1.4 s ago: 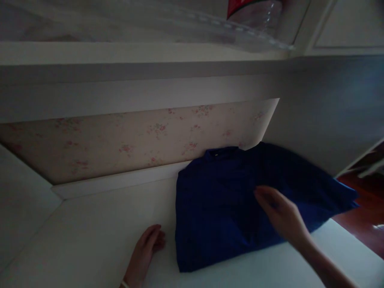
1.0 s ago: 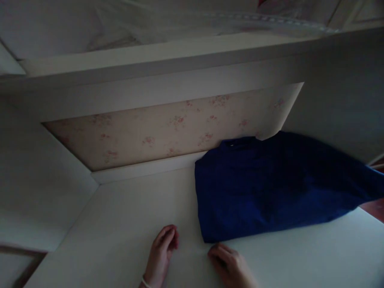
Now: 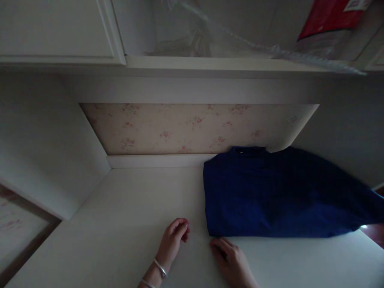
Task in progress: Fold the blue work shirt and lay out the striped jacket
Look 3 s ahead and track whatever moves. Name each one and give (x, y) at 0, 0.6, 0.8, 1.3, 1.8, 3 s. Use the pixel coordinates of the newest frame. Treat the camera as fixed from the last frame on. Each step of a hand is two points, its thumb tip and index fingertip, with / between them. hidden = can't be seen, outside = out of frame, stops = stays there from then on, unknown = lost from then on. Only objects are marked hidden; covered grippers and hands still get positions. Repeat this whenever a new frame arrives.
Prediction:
left hand: (189, 222)/(190, 224) (188, 223)/(190, 225) (189, 223)/(190, 226) (189, 222)/(190, 225) (189, 222)/(190, 225) (219, 224)/(217, 221)

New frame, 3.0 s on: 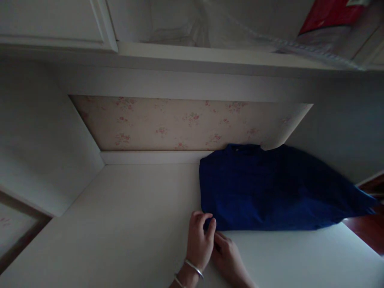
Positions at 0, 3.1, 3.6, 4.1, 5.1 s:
blue jacket with reflective stripes: hidden (136, 240) (132, 245) (132, 245) (126, 245)
left hand: (214, 219)/(212, 216) outside/(109, 259) (116, 231)/(121, 216) (108, 241)/(122, 232) (142, 263)/(149, 253)
right hand: (211, 243)/(204, 244) outside unknown

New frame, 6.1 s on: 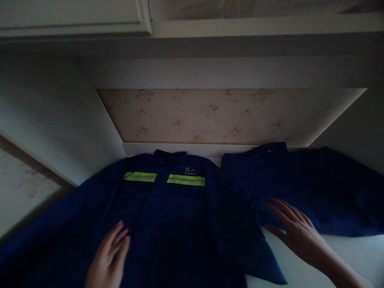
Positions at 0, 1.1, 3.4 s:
blue work shirt: (297, 188) (242, 210) (288, 198)
left hand: (125, 241)/(121, 227) (169, 199)/(181, 211) (148, 273)/(155, 257)
right hand: (269, 224)/(266, 203) (235, 250)/(224, 248) (201, 249)/(195, 238)

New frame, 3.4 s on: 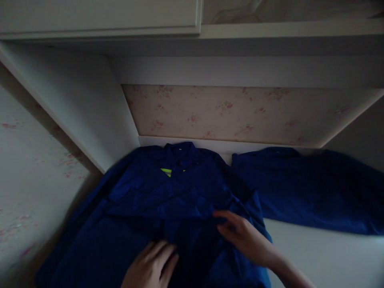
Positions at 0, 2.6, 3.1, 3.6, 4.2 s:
blue work shirt: (303, 190) (303, 190) (279, 150) (211, 208) (211, 197)
right hand: (219, 229)/(212, 221) (283, 190)/(279, 181) (301, 153)/(300, 139) (246, 172)/(249, 165) (256, 156)/(259, 145)

